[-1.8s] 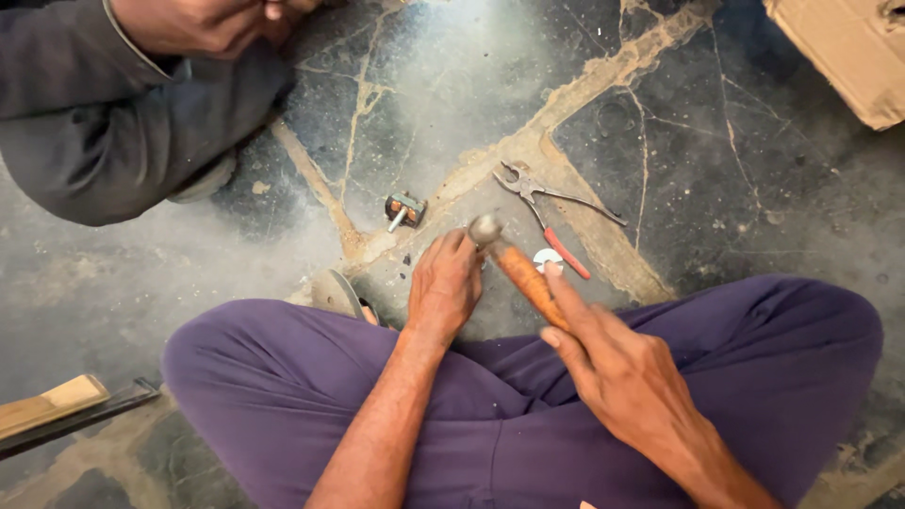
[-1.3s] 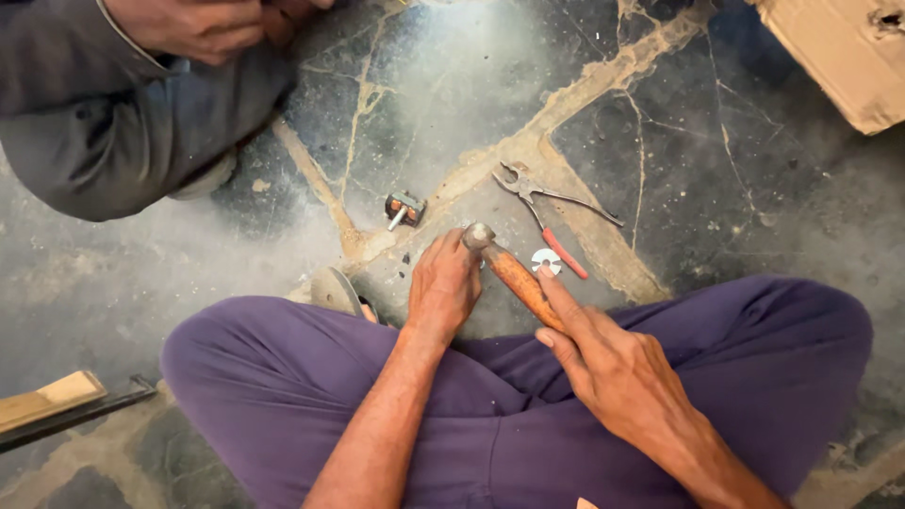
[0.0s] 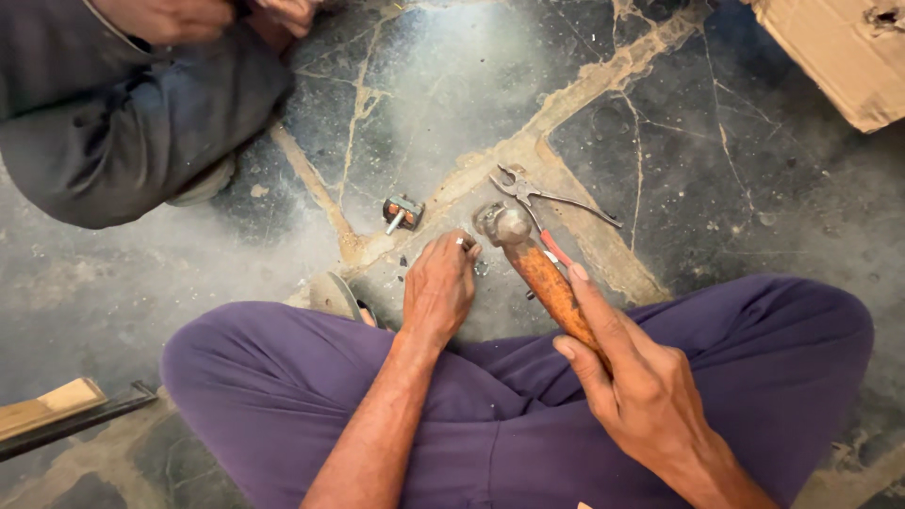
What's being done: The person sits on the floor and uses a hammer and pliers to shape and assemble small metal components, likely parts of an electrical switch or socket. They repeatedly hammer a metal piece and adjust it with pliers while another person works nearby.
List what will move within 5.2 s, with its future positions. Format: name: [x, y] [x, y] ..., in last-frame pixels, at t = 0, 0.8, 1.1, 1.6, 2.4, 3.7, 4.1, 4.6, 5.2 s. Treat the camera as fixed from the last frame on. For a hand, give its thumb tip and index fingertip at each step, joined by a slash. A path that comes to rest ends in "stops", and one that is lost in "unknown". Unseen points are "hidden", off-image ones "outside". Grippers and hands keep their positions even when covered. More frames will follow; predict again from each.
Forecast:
ball-peen hammer with wooden handle: [549, 287] [543, 297] [539, 296] [546, 301] [571, 178] [577, 197] stops
thin metal punch: [465, 245] [472, 248] [472, 248] [473, 249] [451, 229] [542, 225] [529, 231] [527, 230] [537, 225]
grey metal bracket housing: hidden hidden hidden hidden hidden [467, 242] [480, 212] [487, 219] [489, 221]
left hand: [476, 253]/[468, 250] [473, 259]/[472, 247] [469, 260]/[469, 245] [472, 257]/[468, 249] [469, 229]/[460, 224] [467, 256]/[462, 230] [484, 229]/[483, 204] [489, 228]/[493, 207] [490, 233]/[493, 209]
right hand: [561, 340]/[582, 268] [561, 354]/[578, 284] [551, 344]/[558, 274] [546, 343]/[559, 273] [575, 213]/[588, 167] [525, 224]/[529, 236] [510, 243]/[511, 235] [505, 239]/[503, 231] [508, 238]/[515, 236]

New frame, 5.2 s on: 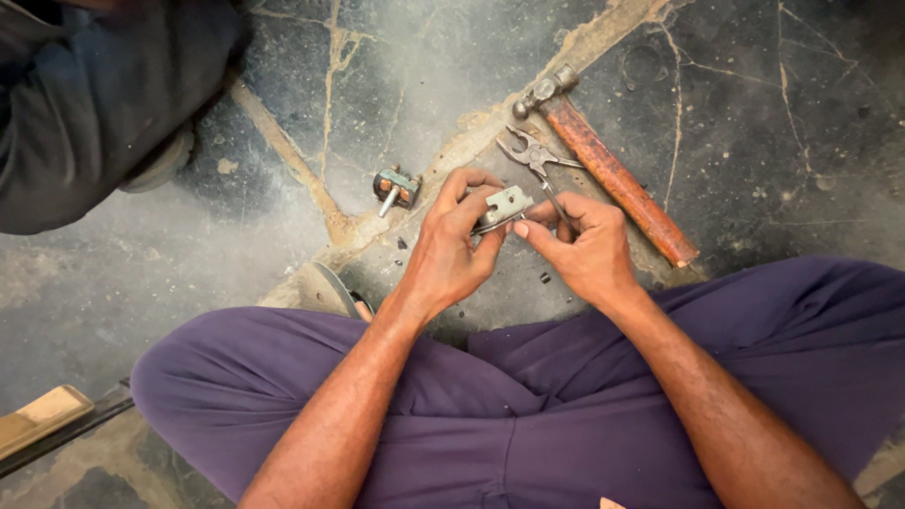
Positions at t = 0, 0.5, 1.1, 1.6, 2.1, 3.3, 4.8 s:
thin metal punch: [559, 209] [537, 224] [537, 218] [562, 222] [531, 239] [518, 233] [515, 232]
grey metal bracket housing: [501, 209] [496, 229] [482, 223] [479, 219] [490, 222] [480, 224] [482, 224]
left hand: [503, 226]/[506, 198] [498, 247]/[501, 219] [482, 241]/[483, 219] [484, 233]/[484, 210] [498, 237]/[496, 211] [474, 246]/[482, 217] [474, 248]/[484, 222]
right hand: [523, 226]/[531, 222] [514, 236]/[524, 238] [531, 218]/[537, 206] [540, 215]/[541, 213] [526, 242]/[525, 223] [524, 231]/[528, 219] [514, 235]/[516, 227]

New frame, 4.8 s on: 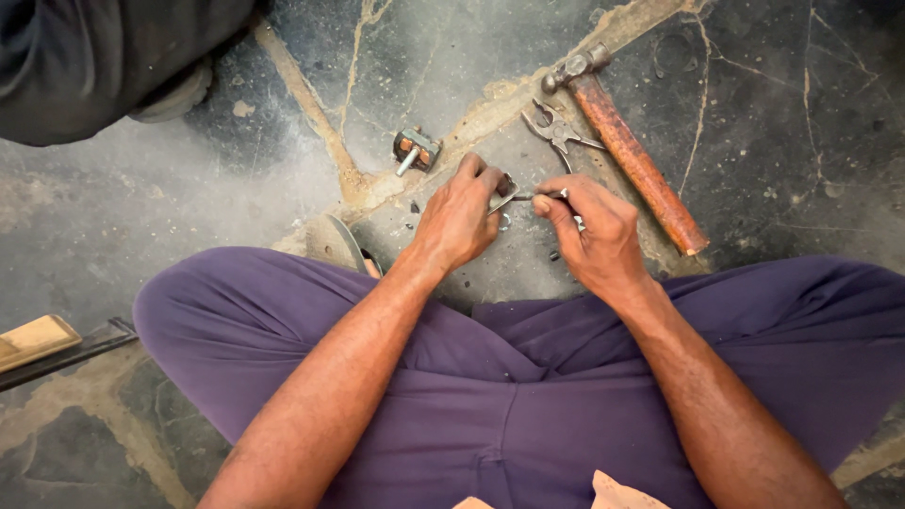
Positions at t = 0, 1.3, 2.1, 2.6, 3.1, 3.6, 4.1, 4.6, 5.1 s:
ball-peen hammer with wooden handle: [624, 148] [624, 148] [624, 148] [619, 145] [624, 242] [687, 300] [727, 334] [631, 299] [583, 273]
thin metal punch: [542, 195] [532, 201] [523, 208] [513, 192] [509, 195] [512, 197] [513, 196] [511, 199] [493, 202]
left hand: [491, 214]/[504, 189] [488, 208]/[508, 184] [507, 213]/[511, 197] [514, 208]/[506, 196] [506, 208]/[505, 196] [508, 211]/[505, 198] [507, 211]/[503, 199] [504, 213]/[503, 202] [496, 212]/[503, 200]
right hand: [540, 198]/[543, 189] [528, 207]/[534, 194] [515, 222]/[523, 201] [600, 157]/[628, 119] [608, 286]/[646, 202] [622, 317]/[696, 250] [660, 360]/[779, 284] [620, 350]/[677, 277] [588, 314]/[612, 240]

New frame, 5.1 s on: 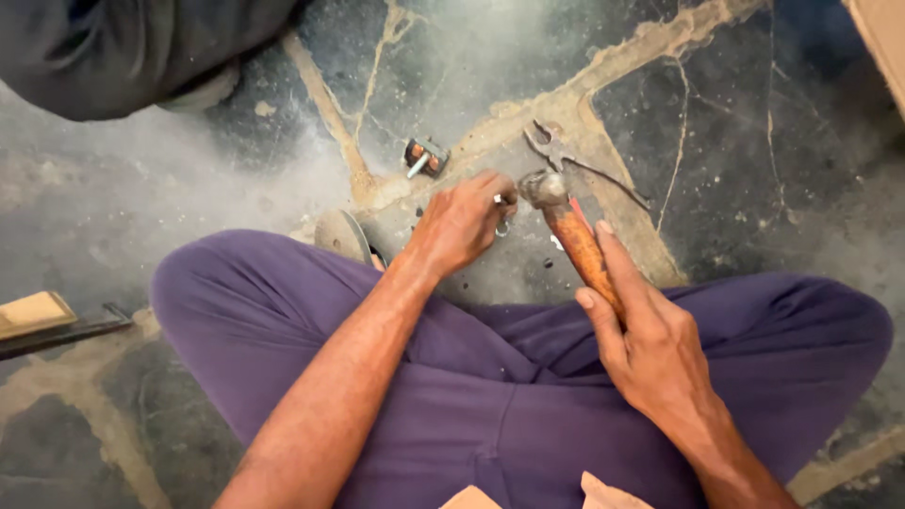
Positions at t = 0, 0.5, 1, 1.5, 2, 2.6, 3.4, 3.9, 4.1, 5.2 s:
ball-peen hammer with wooden handle: [584, 254] [599, 237] [598, 171] stops
thin metal punch: [499, 201] [506, 186] [501, 160] [569, 197] [577, 184] [562, 211] [553, 211] [556, 185] [544, 194] [540, 199]
grey metal bracket housing: hidden hidden hidden hidden [499, 190] [528, 185] [519, 191] [500, 188] stops
left hand: [501, 210]/[508, 199] [515, 197]/[506, 188] [516, 176]/[505, 166] [546, 222]/[533, 178] [488, 204]/[491, 170] [516, 204]/[523, 179] [504, 208]/[519, 185] [483, 202]/[489, 185] [483, 202]/[490, 183] [485, 204]/[495, 190]
right hand: [586, 296]/[609, 227] [596, 275]/[622, 212] [592, 196]/[610, 151] [578, 185]/[570, 187] [565, 190]/[558, 201] [533, 218]/[538, 208] [544, 210]/[545, 218] [568, 191]/[570, 180] [558, 199]/[558, 188] [550, 203]/[550, 194]

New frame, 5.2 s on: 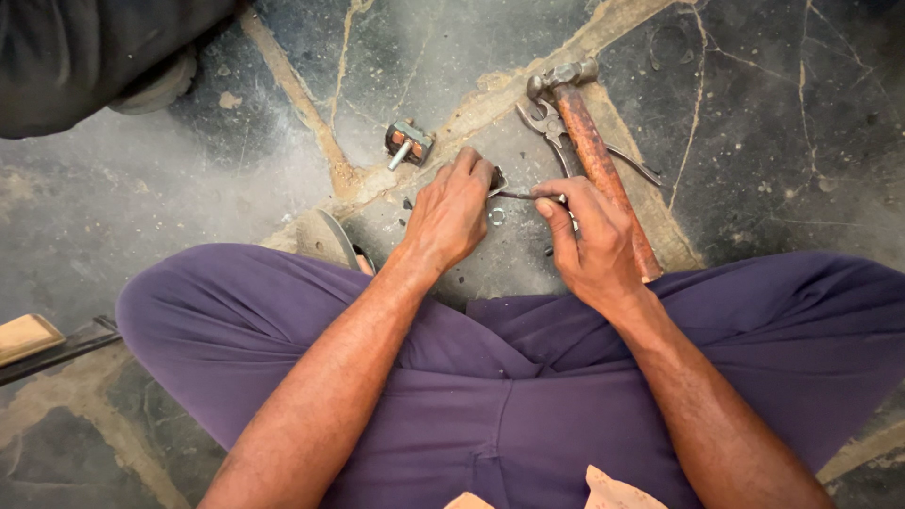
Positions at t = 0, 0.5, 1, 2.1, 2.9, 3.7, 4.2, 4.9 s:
ball-peen hammer with wooden handle: [601, 167] [601, 167] [601, 167] [601, 167] [642, 273] [576, 262] [551, 273] [604, 260]
thin metal punch: [530, 197] [530, 195] [527, 197] [516, 192] stops
left hand: [474, 197]/[485, 180] [474, 198]/[487, 179] [476, 201]/[495, 180] [512, 204]/[504, 195] [498, 208]/[506, 191] [491, 212]/[507, 192] [484, 214]/[493, 194] [508, 208]/[500, 196]
right hand: [542, 201]/[542, 190] [542, 200]/[541, 189] [532, 205]/[531, 191] [571, 174]/[581, 146] [621, 315]/[685, 225] [576, 314]/[610, 233] [555, 313]/[575, 239] [591, 295]/[629, 218]

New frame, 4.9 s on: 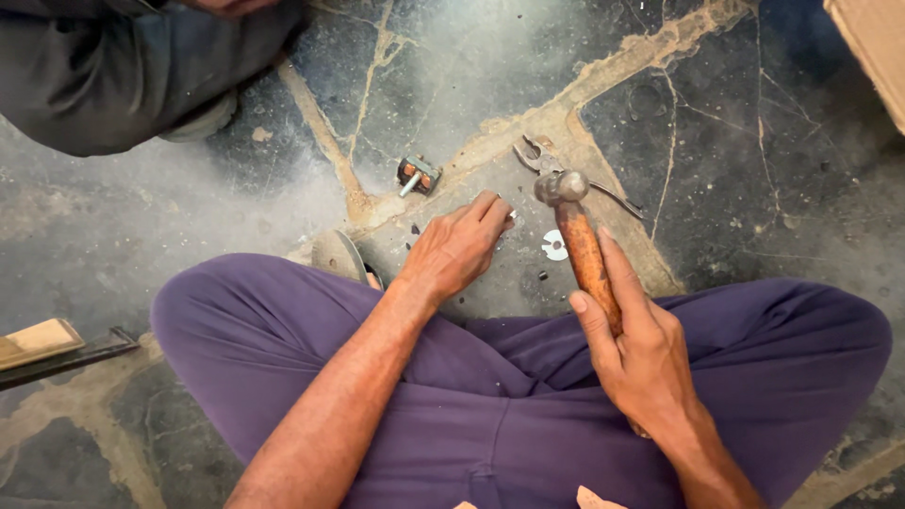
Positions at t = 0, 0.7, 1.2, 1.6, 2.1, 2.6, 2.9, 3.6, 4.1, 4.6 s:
ball-peen hammer with wooden handle: [590, 269] [590, 183] [601, 192] stops
thin metal punch: [511, 216] [532, 220] [539, 225] [487, 181] [495, 175] [519, 203] [534, 237] [595, 179] [610, 198] [593, 216]
grey metal bracket housing: hidden [484, 195] [484, 195] [490, 198] [496, 200] [502, 226] [525, 245] [511, 190] [514, 179] [510, 189]
left hand: [507, 228]/[500, 217] [534, 234]/[527, 212] [541, 247]/[529, 232] [500, 182]/[493, 186] [497, 219]/[481, 187] [490, 240]/[496, 209] [509, 261]/[521, 231] [508, 206]/[499, 165] [513, 197]/[509, 148] [500, 209]/[516, 152]
right hand: [579, 297]/[609, 231] [582, 199]/[604, 160] [548, 220]/[539, 210] [551, 274]/[558, 255] [553, 274]/[554, 263] [535, 252]/[548, 223] [548, 233]/[542, 229] [647, 188]/[646, 175] [609, 193]/[601, 188] [608, 190]/[599, 188]

